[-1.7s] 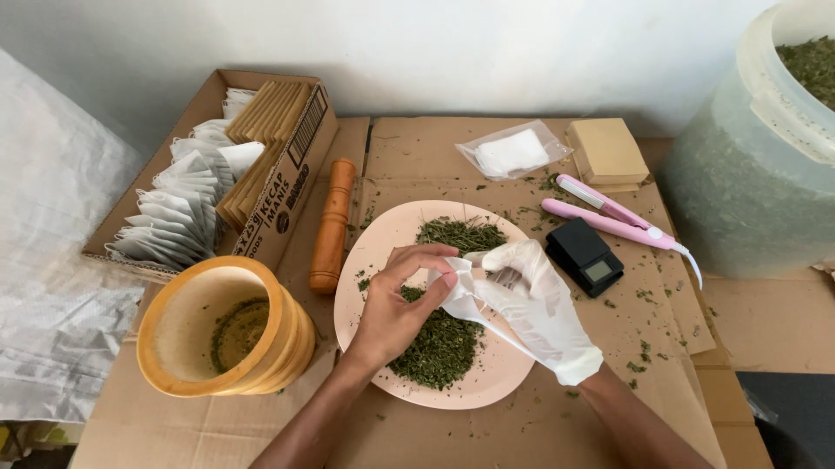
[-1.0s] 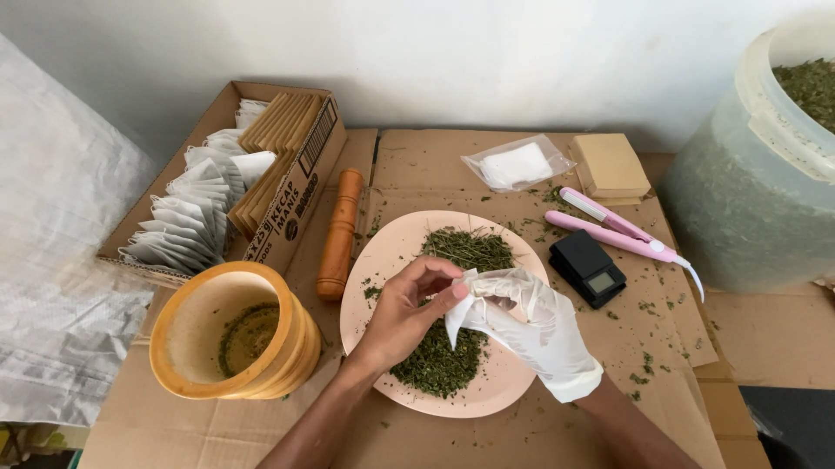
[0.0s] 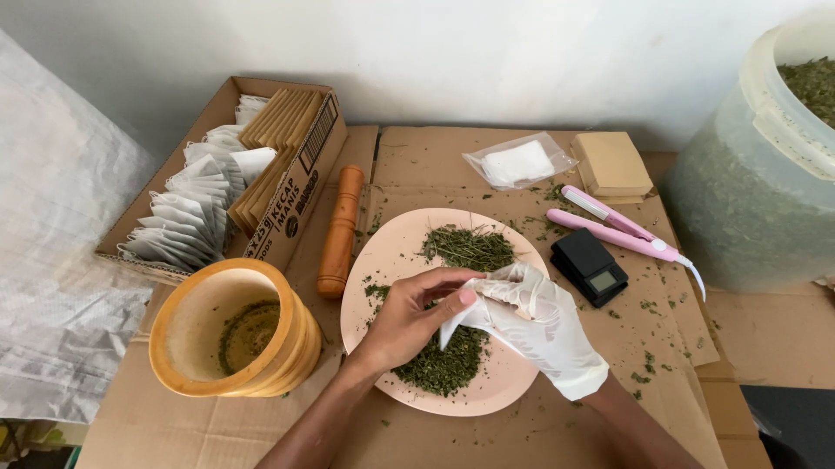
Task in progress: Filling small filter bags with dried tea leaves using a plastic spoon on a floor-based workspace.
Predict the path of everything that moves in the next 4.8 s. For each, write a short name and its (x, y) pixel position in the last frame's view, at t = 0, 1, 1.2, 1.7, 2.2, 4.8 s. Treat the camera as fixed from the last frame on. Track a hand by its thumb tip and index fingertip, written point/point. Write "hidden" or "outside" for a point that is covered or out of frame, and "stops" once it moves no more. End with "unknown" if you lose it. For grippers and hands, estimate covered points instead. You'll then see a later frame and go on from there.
white filter bag: (462, 313) (469, 307) (472, 318) (478, 320) (484, 328) (473, 312)
left hand: (469, 297)/(483, 279) (479, 308)/(494, 278) (479, 312)/(499, 282) (491, 337)/(498, 287) (509, 348)/(498, 304) (496, 323)/(503, 317)
right hand: (482, 308)/(482, 286) (493, 298)/(492, 278) (494, 298)/(493, 276) (493, 300)/(493, 275) (484, 306)/(486, 275) (477, 308)/(485, 238)

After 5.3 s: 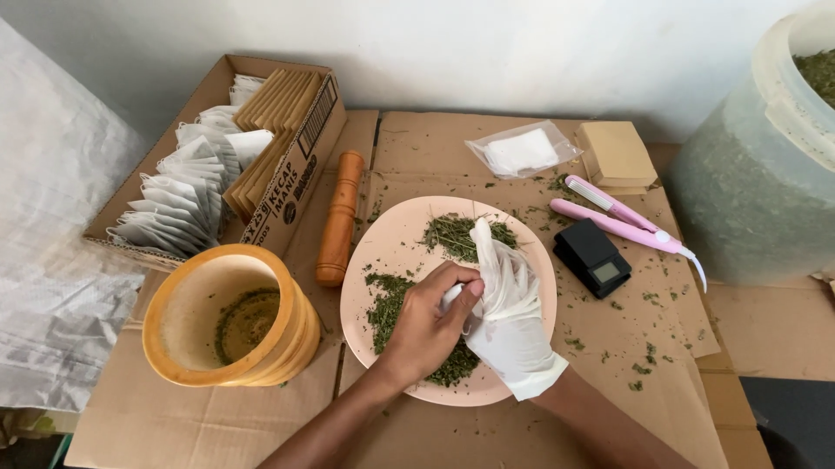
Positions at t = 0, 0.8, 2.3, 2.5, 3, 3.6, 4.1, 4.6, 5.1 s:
white filter bag: (459, 301) (461, 307) (470, 319) (465, 305) (469, 312) (473, 312) (459, 292) (469, 305) (427, 276)
white plastic spoon: hidden hidden hidden hidden hidden hidden (511, 336) (511, 336) (487, 324)
left hand: (474, 288)/(485, 289) (474, 300)/(486, 301) (504, 318)/(508, 301) (494, 316)/(503, 309) (500, 320)/(502, 316) (496, 308)/(498, 293) (488, 329)/(477, 231) (480, 329)/(482, 261) (447, 300)/(434, 238)
right hand: (474, 300)/(479, 231) (466, 301)/(469, 236) (522, 285)/(501, 235) (527, 274)/(507, 239) (539, 268)/(531, 244) (531, 300)/(527, 284) (477, 293)/(470, 290) (482, 293)/(479, 284) (499, 344)/(508, 328)

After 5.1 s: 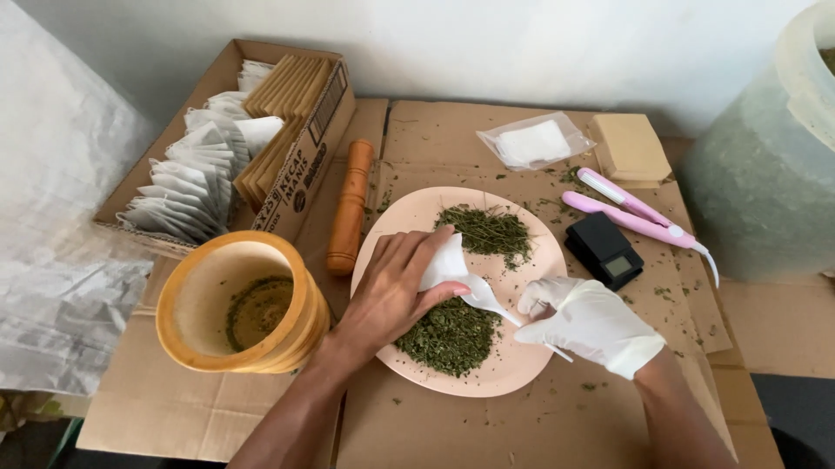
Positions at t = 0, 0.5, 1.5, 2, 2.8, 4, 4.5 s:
white filter bag: (445, 264) (437, 254) (458, 253) (456, 250) (464, 256) (462, 253) (456, 245)
white plastic spoon: (506, 314) (502, 257) (538, 254) (533, 261) (545, 257) (520, 240) (543, 261)
left hand: (465, 289)/(452, 226) (464, 280)/(440, 213) (482, 288)/(459, 215) (480, 285)/(462, 214) (485, 293)/(472, 220) (478, 272)/(457, 222) (473, 263)/(458, 216)
right hand: (516, 334)/(524, 318) (534, 273)/(516, 264) (566, 223)/(547, 250) (550, 233)/(541, 257) (584, 226)/(562, 248) (551, 243)/(534, 236) (571, 224)/(561, 249)

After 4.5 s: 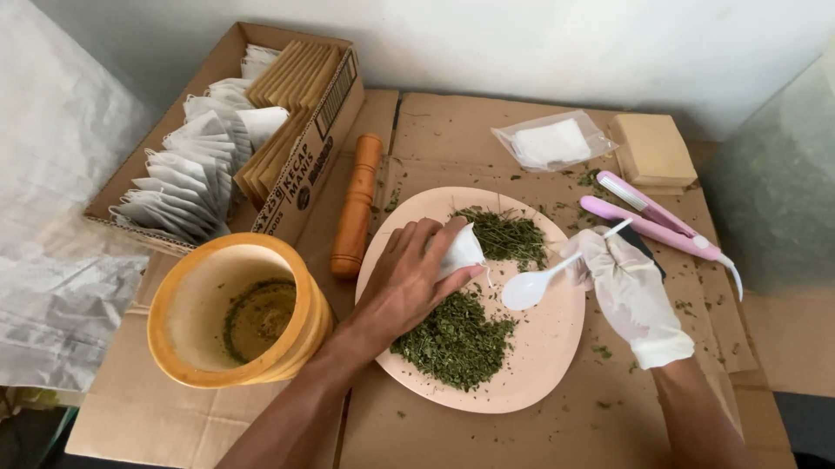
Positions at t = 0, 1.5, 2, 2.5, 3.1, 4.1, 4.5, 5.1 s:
white filter bag: (461, 251) (481, 275) (469, 265) (466, 263) (465, 310) (474, 319) (462, 331) (463, 290)
white plastic spoon: (552, 272) (555, 257) (522, 265) (543, 245) (513, 303) (525, 280) (531, 272) (535, 273)
left hand: (478, 271)/(464, 221) (495, 304)/(483, 242) (485, 288)/(467, 231) (474, 289)/(465, 223) (477, 288)/(467, 227) (487, 311)/(489, 275) (485, 295)/(496, 270) (473, 263)/(488, 248)
right hand: (581, 233)/(569, 258) (599, 237)/(570, 243) (542, 264)/(526, 255) (575, 227)/(549, 238) (538, 266)/(527, 294) (568, 245)/(552, 267) (569, 248)/(551, 262) (537, 263)/(529, 274)

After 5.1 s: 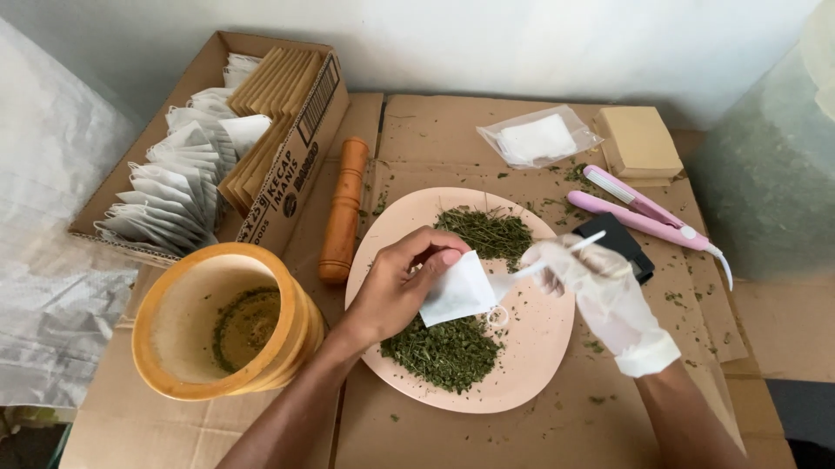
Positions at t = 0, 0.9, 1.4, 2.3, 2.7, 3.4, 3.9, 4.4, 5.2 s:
white filter bag: (457, 290) (487, 276) (491, 280) (463, 256) (468, 262) (478, 270) (469, 258) stops
white plastic spoon: (528, 271) (549, 269) (555, 271) (514, 310) (551, 280) (541, 263) (570, 248) (518, 294) (544, 275)
left hand: (465, 263)/(480, 247) (495, 303)/(495, 240) (500, 305)/(505, 249) (475, 275)/(479, 225) (477, 284)/(482, 228) (487, 295)/(484, 238) (477, 277)/(466, 223) stops
right hand: (530, 260)/(523, 272) (523, 280)/(521, 289) (524, 274)/(522, 275) (530, 278)/(529, 310) (588, 240)/(573, 263) (555, 262)/(532, 256) (616, 238)/(583, 248) (538, 260)/(525, 282) (584, 245)/(563, 255)

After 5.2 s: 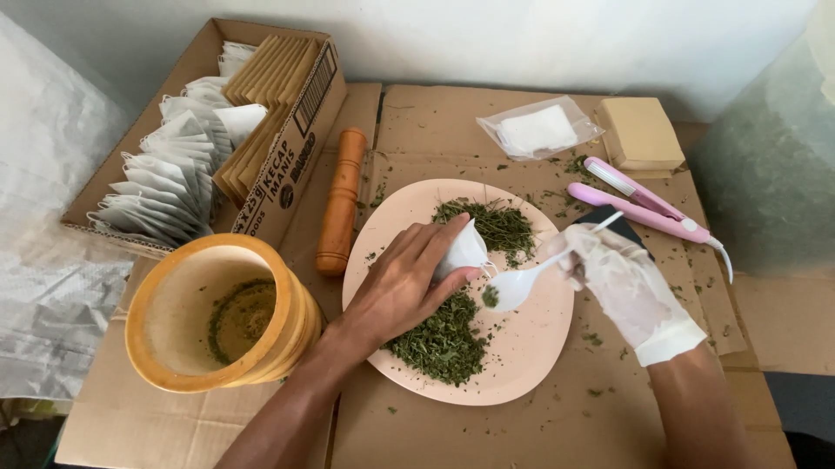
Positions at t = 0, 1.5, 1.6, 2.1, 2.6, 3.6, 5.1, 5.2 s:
white filter bag: (462, 251) (455, 240) (456, 242) (459, 246) (462, 247) (480, 243) (483, 270) (479, 273)
white plastic spoon: (539, 268) (511, 311) stops
black pocket digital scale: (611, 238) (611, 238) (611, 238) (618, 245) (615, 256) stops
left hand: (471, 273)/(464, 216) (465, 255)/(450, 207) (465, 259)/(454, 213) (469, 260)/(458, 214) (469, 266)/(458, 214) (461, 252)/(462, 247) (464, 262)/(460, 275) (464, 262)/(459, 275)
right hand: (579, 238)/(558, 248) (604, 298)/(588, 281) (595, 267)/(630, 238) (588, 271)/(644, 242) (583, 289)/(649, 243) (482, 280)/(484, 249) (484, 286)/(480, 260) (479, 293)/(478, 259)

